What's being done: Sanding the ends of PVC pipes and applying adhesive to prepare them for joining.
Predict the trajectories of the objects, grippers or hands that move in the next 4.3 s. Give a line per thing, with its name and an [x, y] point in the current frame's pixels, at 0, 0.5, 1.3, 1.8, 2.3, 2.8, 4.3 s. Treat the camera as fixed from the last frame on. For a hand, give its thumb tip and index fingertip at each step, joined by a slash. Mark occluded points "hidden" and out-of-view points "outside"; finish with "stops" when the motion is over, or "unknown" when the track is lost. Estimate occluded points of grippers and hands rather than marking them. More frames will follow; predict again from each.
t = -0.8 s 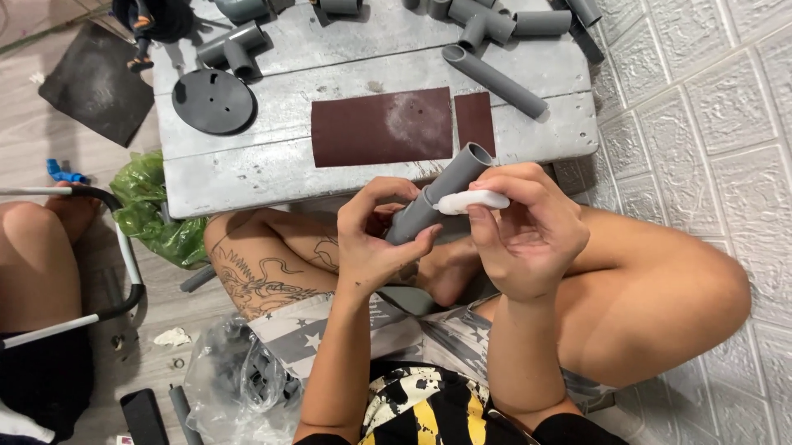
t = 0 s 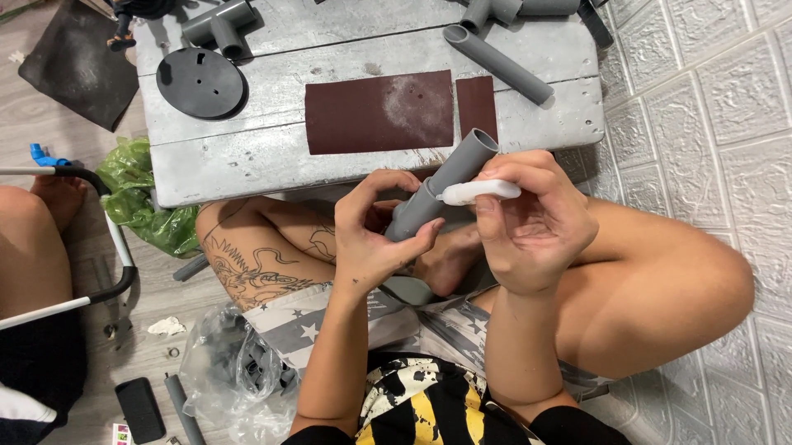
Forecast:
left hand: [439, 216]/[413, 189] [441, 219]/[414, 190] [435, 222]/[411, 191] [432, 223]/[410, 190] [432, 225]/[412, 188] [420, 215]/[415, 185] [416, 208]/[420, 181]
right hand: [478, 181]/[487, 176] [480, 183]/[490, 177] [478, 188]/[488, 182] [478, 189]/[491, 183] [478, 187]/[490, 182] [484, 197]/[496, 184] [481, 186]/[493, 167]

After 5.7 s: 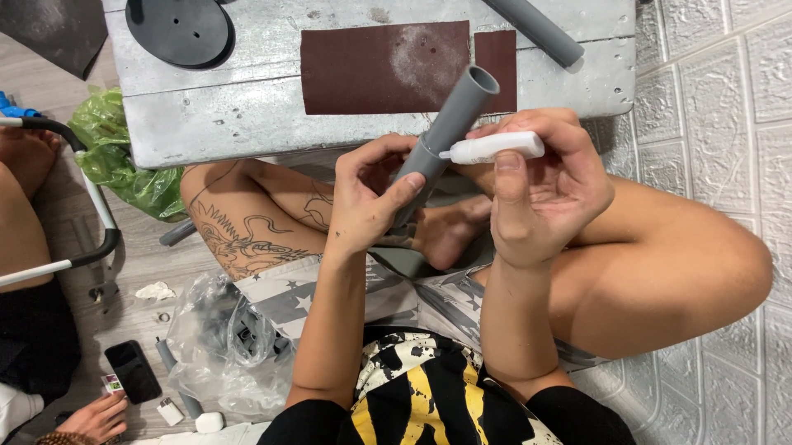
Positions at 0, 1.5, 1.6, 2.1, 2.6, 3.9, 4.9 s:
grey PVC pipe with fitting: [434, 146] [432, 144] [431, 144] [429, 142] [430, 141] [419, 151] [418, 149]
small white glue bottle: [495, 147] [494, 146] [495, 146] [483, 148] [482, 146] [474, 157] [469, 156]
left hand: [421, 175]/[424, 149] [410, 168]/[428, 152] [407, 164]/[430, 151] [399, 157]/[431, 165] [401, 157]/[431, 159] [393, 159]/[420, 184] [391, 158]/[420, 182]
right hand: [509, 147]/[520, 132] [510, 147]/[515, 137] [510, 147]/[518, 133] [494, 148]/[506, 130] [493, 146]/[507, 128] [485, 156]/[492, 144] [480, 158]/[487, 143]

